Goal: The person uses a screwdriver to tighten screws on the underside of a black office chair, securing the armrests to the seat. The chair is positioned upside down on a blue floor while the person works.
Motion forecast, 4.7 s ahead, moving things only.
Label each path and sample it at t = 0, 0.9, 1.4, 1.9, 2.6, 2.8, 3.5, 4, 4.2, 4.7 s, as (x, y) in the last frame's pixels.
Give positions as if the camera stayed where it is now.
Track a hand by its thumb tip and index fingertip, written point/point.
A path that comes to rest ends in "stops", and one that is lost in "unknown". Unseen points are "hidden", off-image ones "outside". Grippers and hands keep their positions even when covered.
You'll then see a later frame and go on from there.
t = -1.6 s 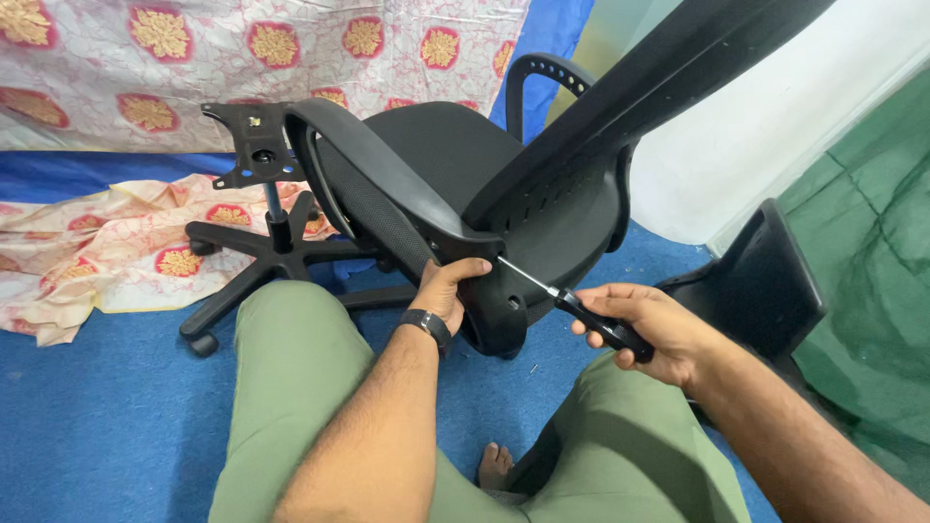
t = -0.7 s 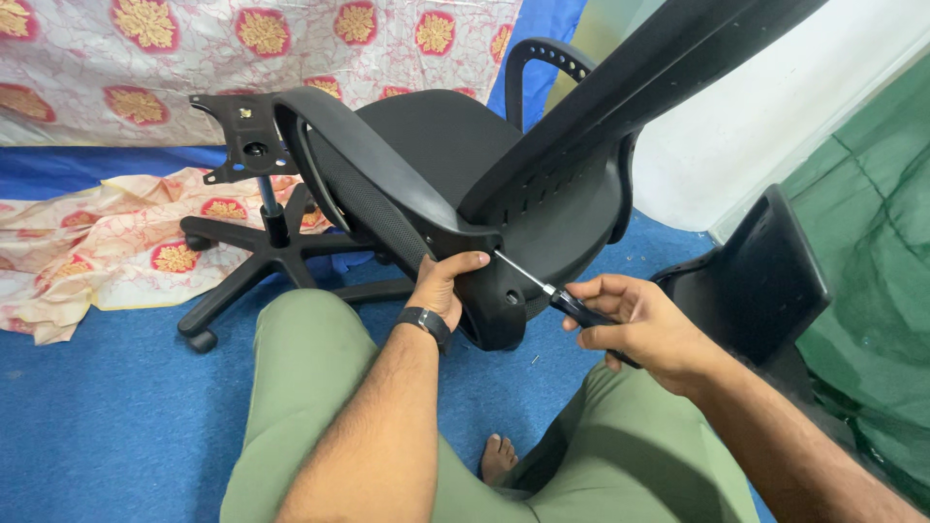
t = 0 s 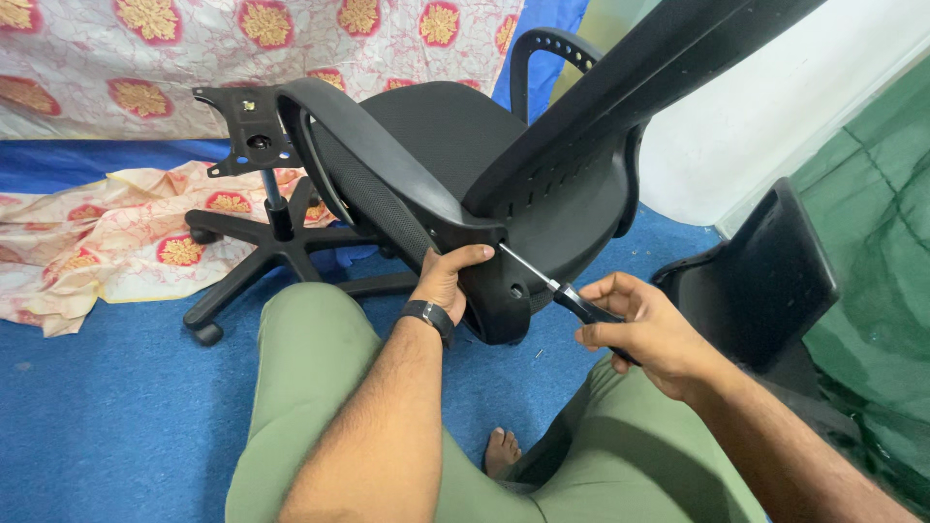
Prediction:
black-handled screwdriver: (570, 299) (571, 282) (571, 285) (565, 295) (564, 294) (563, 283) (562, 285) (560, 282) (561, 292) (556, 286)
right hand: (580, 332)/(579, 305) (591, 309)/(585, 285) (586, 316)/(580, 278) (582, 330)/(574, 297) (579, 334)/(572, 293) (583, 311)/(579, 288) (575, 312)/(569, 280) (583, 321)/(573, 289) (583, 300)/(566, 285) (570, 314)/(562, 286)

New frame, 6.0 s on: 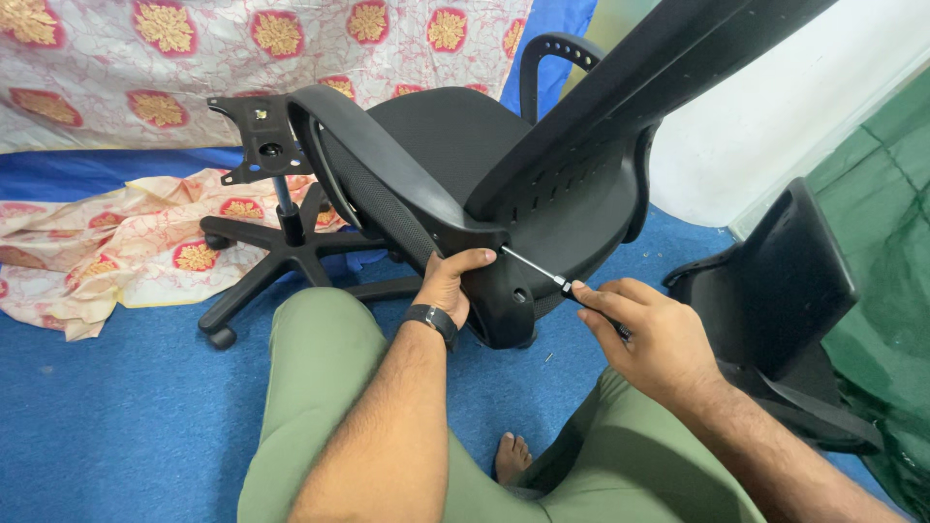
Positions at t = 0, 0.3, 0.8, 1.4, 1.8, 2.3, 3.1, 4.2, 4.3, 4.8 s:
right hand: (586, 317)/(579, 294) (592, 298)/(576, 290) (583, 309)/(571, 288) (579, 318)/(583, 305) (587, 299)/(566, 299) (585, 309)/(576, 283) (578, 306)/(578, 282) (576, 289)/(599, 286) (567, 286)/(590, 276) (561, 286)/(586, 326)

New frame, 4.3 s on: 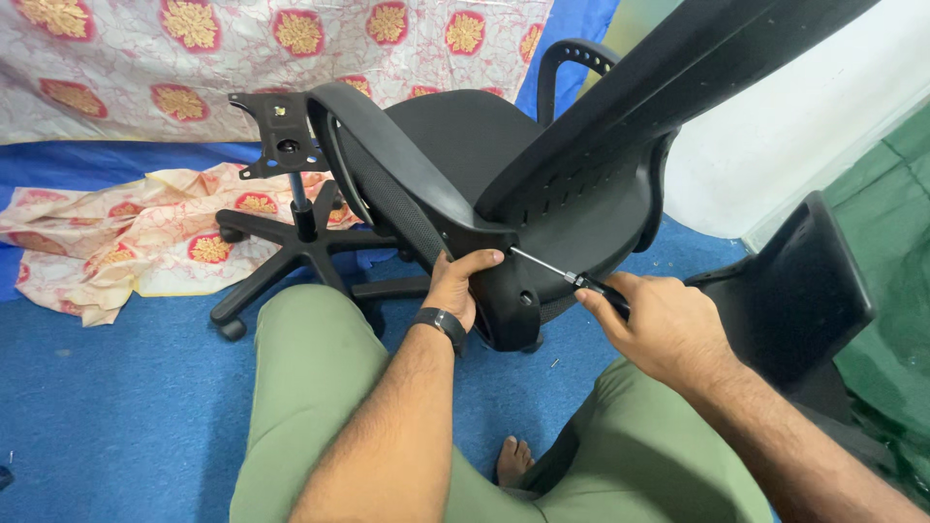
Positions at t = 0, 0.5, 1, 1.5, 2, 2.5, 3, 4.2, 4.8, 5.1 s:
black-handled screwdriver: (581, 282) (570, 297) (564, 304) (621, 320) (678, 407) (665, 417) (695, 345) (651, 326) (583, 384) (587, 352)
black office chair with armrests: (526, 173) (526, 173) (521, 166) (514, 174) (524, 215) (524, 215) (524, 215) (524, 215) (524, 215) (505, 175)
left hand: (498, 255)/(490, 236) (495, 255)/(486, 235) (515, 274)/(493, 246) (503, 261)/(468, 257) (495, 352)/(494, 363) (561, 381)/(557, 386) (627, 343)/(625, 344) (598, 360)/(595, 362) (454, 322)/(424, 318) (462, 291)/(430, 261)
right hand: (581, 296)/(604, 287) (575, 296)/(598, 338) (575, 290)/(569, 331) (614, 338)/(614, 330) (664, 420)/(669, 422) (634, 419)/(632, 423) (669, 348)/(667, 346) (621, 334)/(621, 333) (560, 406)/(560, 403) (553, 368)/(552, 362)

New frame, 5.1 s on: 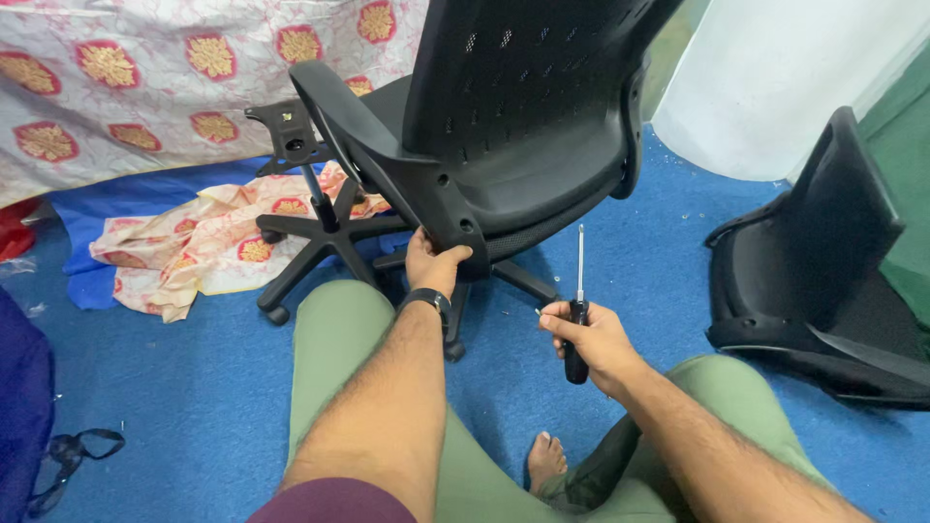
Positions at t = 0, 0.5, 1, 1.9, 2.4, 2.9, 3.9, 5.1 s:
black-handled screwdriver: (580, 307) (600, 278) (598, 247) (566, 262) (558, 266) (559, 266) (633, 289) (658, 294)
black office chair with armrests: (484, 134) (518, 121) (537, 127) (529, 134) (529, 137) (530, 131) (533, 130) (551, 133)
small metal screw: (538, 311) (554, 280) (548, 251) hidden hidden hidden hidden hidden
left hand: (466, 250)/(436, 223) (514, 246)/(488, 213) (535, 269)/(508, 232) (531, 280)/(519, 252) (535, 282)/(522, 253) (534, 277)/(522, 248) (555, 271)/(537, 230) (580, 267)/(554, 235)
right hand: (544, 322)/(545, 317) (556, 291)/(558, 285) (558, 263)/(559, 258) (546, 260)/(554, 253) (549, 264)/(551, 254) (539, 271)/(544, 254) (634, 317)/(639, 292) (662, 316)/(671, 291)

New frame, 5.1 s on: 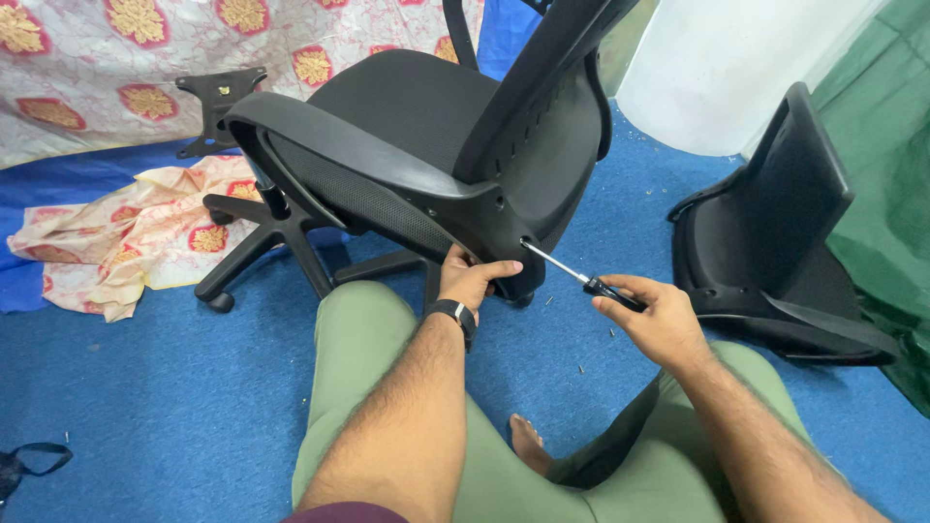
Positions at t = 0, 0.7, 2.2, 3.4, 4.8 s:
black-handled screwdriver: (591, 285) (590, 283) (581, 274) (542, 288) (535, 306)
black office chair with armrests: (472, 142) (466, 143) (461, 139) (447, 133) (446, 135)
left hand: (517, 268)/(490, 239) (524, 248)/(474, 233) (510, 256)/(489, 235) (476, 258)/(458, 235) (476, 257)/(459, 236)
right hand: (597, 305)/(602, 281) (599, 308)/(603, 279) (593, 284)/(599, 274) (555, 328)/(570, 301) (546, 306)/(533, 318)

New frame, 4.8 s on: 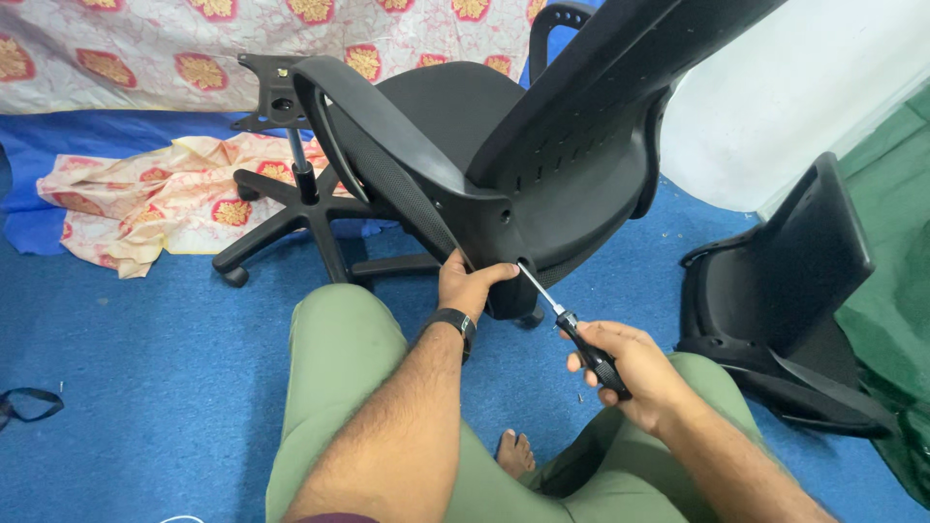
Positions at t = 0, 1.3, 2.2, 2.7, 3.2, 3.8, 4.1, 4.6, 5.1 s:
right hand: (581, 325)/(564, 336) (593, 311)/(589, 320) (571, 346)/(570, 320) (589, 313)/(579, 316) (574, 327)/(565, 322) (575, 333)/(584, 302) (568, 351)/(577, 325) (572, 336)/(571, 325) (567, 336)/(569, 321)

